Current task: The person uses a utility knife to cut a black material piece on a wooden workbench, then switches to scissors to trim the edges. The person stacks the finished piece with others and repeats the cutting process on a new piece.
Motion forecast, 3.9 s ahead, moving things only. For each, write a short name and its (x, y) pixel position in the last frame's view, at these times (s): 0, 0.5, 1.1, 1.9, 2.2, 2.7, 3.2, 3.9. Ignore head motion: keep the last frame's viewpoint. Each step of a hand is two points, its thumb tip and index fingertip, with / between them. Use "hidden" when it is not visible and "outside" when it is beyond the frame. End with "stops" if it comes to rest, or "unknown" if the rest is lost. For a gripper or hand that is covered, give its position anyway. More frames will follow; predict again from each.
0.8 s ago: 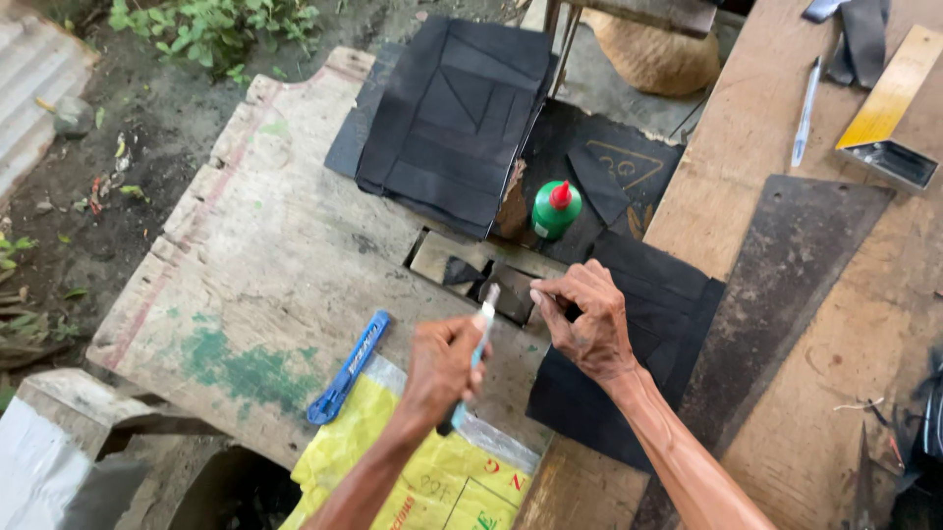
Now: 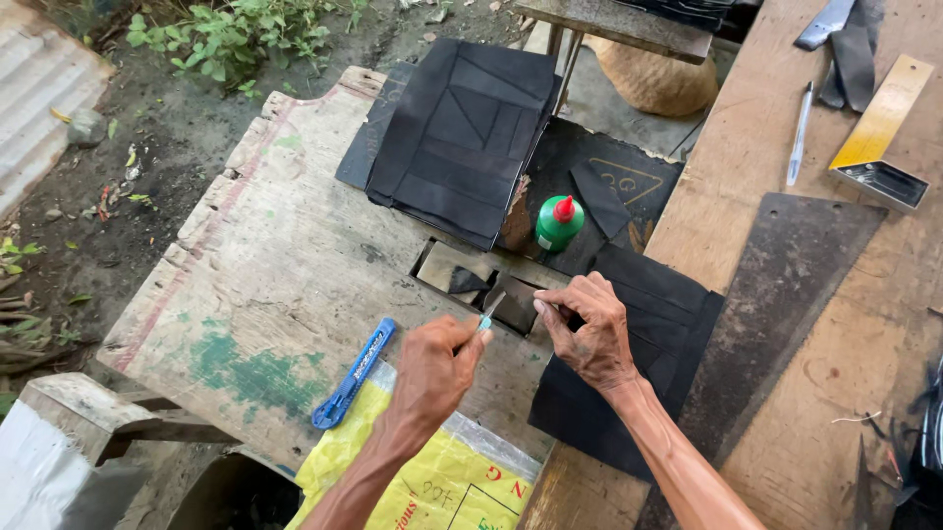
light blue utility knife: (479, 336) (489, 362) (446, 334) (417, 342) (400, 438) outside outside outside
left hand: (482, 331)/(477, 333) (495, 341)/(492, 369) (452, 303)/(459, 336) (422, 342)/(418, 335) (431, 432)/(410, 409) outside/(599, 510) outside/(612, 517) outside/(613, 523)
right hand: (541, 307)/(540, 300) (540, 304)/(540, 299) (481, 285)/(481, 280) (477, 282)/(480, 281) (538, 341)/(541, 343) (703, 382)/(713, 347) (683, 406)/(710, 344) (673, 447)/(714, 350)

